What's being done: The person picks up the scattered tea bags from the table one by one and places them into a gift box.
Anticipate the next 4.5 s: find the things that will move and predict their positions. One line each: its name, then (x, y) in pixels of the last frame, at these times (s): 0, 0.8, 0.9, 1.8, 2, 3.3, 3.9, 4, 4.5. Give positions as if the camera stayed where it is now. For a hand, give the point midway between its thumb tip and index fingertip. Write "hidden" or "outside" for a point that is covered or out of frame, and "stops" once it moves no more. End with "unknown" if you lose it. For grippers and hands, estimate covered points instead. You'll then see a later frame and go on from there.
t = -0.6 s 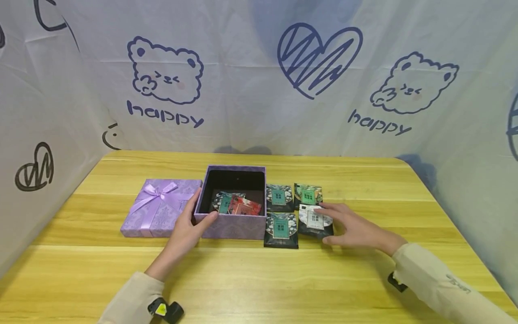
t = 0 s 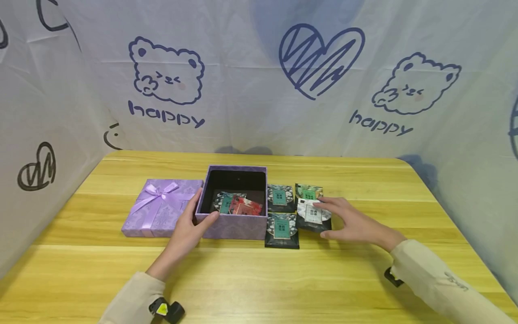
white-label tea bag: (314, 216) (305, 201) (305, 200) (280, 190) (274, 189) (238, 189) (232, 195) stops
right hand: (312, 216) (305, 202) (303, 200) (281, 191) (276, 191) (240, 189) unknown

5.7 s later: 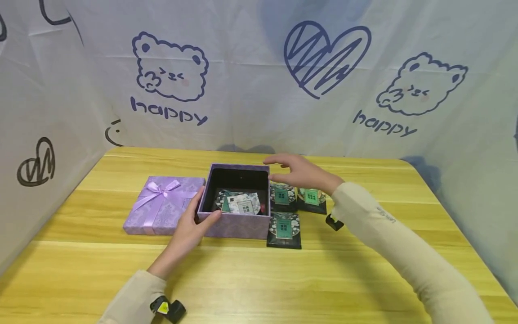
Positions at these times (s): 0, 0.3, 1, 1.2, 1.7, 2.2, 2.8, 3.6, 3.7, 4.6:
right hand: (263, 169) (279, 163) (300, 186) (305, 190) (308, 197) (309, 199) (308, 199) (308, 195) (307, 194) (303, 191)

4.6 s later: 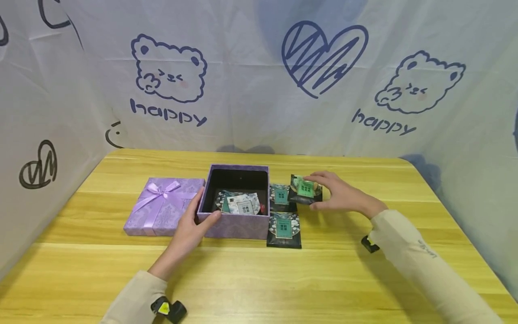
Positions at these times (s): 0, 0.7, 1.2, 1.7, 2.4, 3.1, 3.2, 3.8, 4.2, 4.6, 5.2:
light green tea bag: (305, 189) (298, 182) (287, 176) (268, 181) (242, 177) (231, 187) (230, 188) (228, 203) stops
right hand: (303, 190) (295, 184) (285, 179) (266, 183) (241, 177) (230, 187) (230, 188) (230, 189) (231, 188) (245, 179) (277, 182)

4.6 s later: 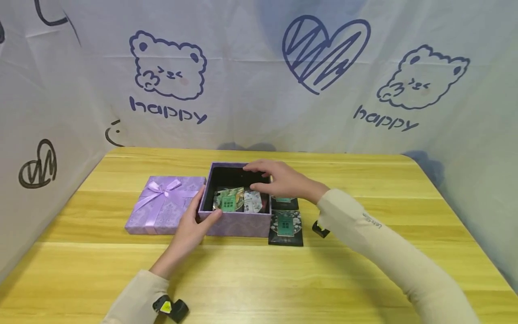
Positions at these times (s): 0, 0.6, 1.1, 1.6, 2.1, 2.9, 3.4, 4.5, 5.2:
teal-label dark tea bag: (286, 228) (286, 228) (286, 228) (286, 228) (286, 228) (287, 226) (289, 223) (296, 199) (293, 181)
right hand: (246, 177) (279, 180) (290, 210) (288, 222) (287, 226) (288, 224) (291, 218) (298, 198) (295, 181)

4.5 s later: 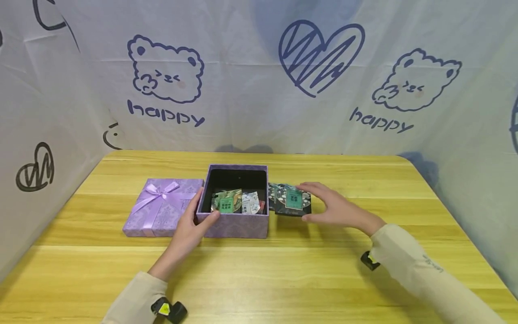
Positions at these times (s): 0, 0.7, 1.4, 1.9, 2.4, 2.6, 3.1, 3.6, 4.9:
teal-label dark tea bag: (293, 201) (290, 183) (269, 172) (251, 168) (240, 170) (237, 172) (232, 177) (229, 182) (228, 202)
right hand: (295, 200) (292, 183) (272, 172) (254, 168) (243, 169) (240, 170) (236, 176) (232, 178) (260, 169)

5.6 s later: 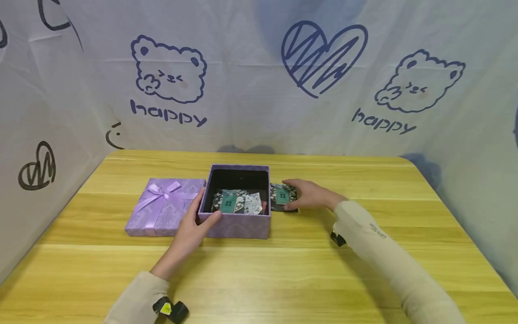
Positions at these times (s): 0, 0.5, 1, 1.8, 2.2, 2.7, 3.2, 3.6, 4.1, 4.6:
teal-label dark tea bag: (283, 197) (283, 198) (284, 199) (286, 201) (287, 203) (291, 193) (289, 182) (278, 176) (259, 179) (245, 182)
right hand: (281, 192) (281, 197) (281, 198) (282, 199) (284, 200) (288, 191) (286, 181) (277, 176) (258, 177) (244, 179)

